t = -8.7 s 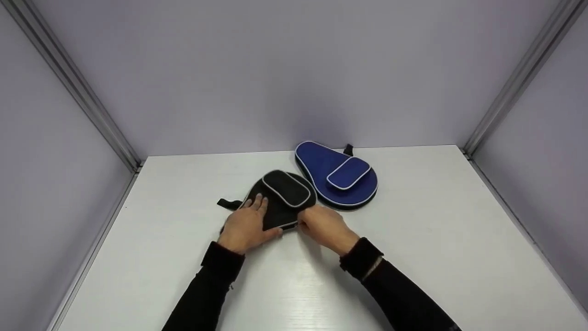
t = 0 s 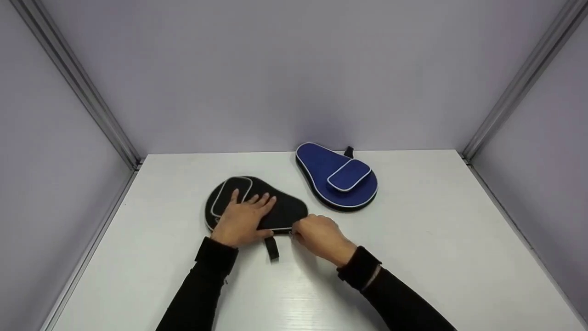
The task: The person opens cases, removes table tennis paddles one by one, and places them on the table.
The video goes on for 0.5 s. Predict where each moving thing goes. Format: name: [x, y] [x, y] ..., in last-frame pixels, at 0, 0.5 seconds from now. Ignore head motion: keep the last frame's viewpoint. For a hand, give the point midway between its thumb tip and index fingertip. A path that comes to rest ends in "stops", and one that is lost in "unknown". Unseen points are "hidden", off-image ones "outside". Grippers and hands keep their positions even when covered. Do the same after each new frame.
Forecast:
right hand: [298, 234] [309, 228]

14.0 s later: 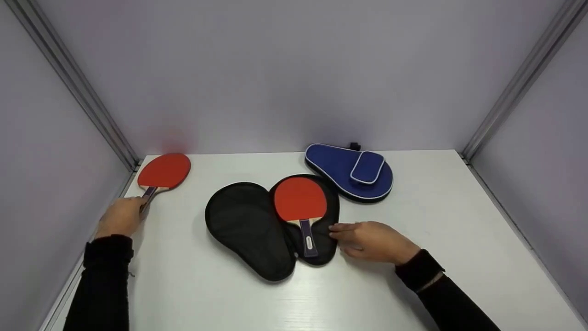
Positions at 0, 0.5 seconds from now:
left hand: [150, 206] [163, 192]

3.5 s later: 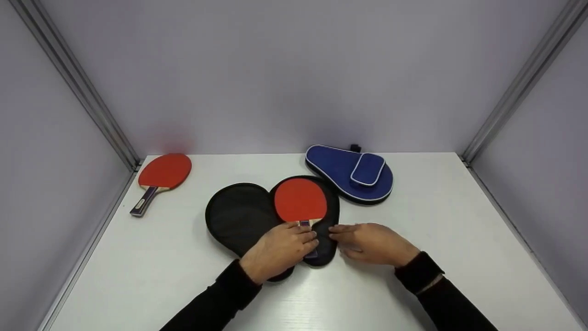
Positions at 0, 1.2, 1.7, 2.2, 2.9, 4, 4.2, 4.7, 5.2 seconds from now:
red table tennis paddle: [301, 209] [300, 208] [300, 207] [300, 202] [295, 192] [267, 171] [252, 167] [227, 166] [217, 170]
left hand: [312, 244] [310, 248] [311, 244] [312, 236] [298, 203] [257, 180] [242, 177] [218, 176] [209, 181]

